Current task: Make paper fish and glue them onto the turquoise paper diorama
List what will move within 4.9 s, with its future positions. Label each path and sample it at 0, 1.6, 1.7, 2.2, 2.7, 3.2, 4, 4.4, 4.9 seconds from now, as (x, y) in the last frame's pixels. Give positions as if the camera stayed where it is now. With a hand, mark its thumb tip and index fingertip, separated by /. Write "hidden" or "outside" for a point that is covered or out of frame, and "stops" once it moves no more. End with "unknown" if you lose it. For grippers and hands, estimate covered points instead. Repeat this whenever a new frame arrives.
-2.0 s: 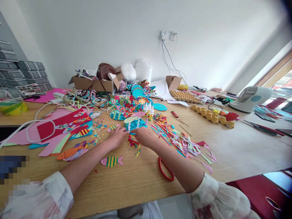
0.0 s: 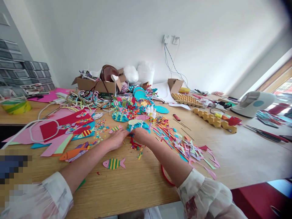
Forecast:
left hand: (120, 138)/(131, 135) (126, 136)/(131, 138) stops

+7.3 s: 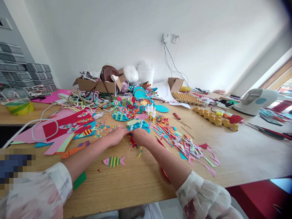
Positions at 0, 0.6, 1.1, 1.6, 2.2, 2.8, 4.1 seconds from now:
right hand: (135, 136)/(132, 136) (136, 136)/(132, 136) (136, 134)/(131, 134) (136, 134)/(132, 135) (136, 136)/(133, 137) (141, 142)/(137, 142) (140, 143)/(138, 144)

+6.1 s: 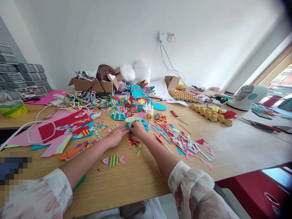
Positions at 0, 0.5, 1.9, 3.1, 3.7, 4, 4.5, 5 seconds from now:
right hand: (132, 128)/(131, 129) (132, 128)/(131, 129) (139, 142)/(138, 144) (142, 157)/(140, 158) (143, 157)/(140, 159) (144, 158)/(140, 160) (147, 158)/(143, 162) (148, 155)/(147, 160)

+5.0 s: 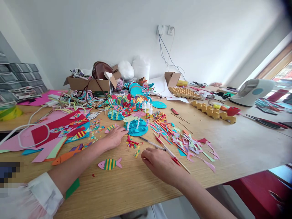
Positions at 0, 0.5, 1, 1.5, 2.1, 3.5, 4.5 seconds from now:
right hand: (146, 158)/(145, 163) (148, 161)/(144, 166) (144, 163)/(138, 167) (141, 145)/(137, 146) (138, 142)/(133, 138) (143, 128)/(140, 129) (138, 132)/(136, 133)

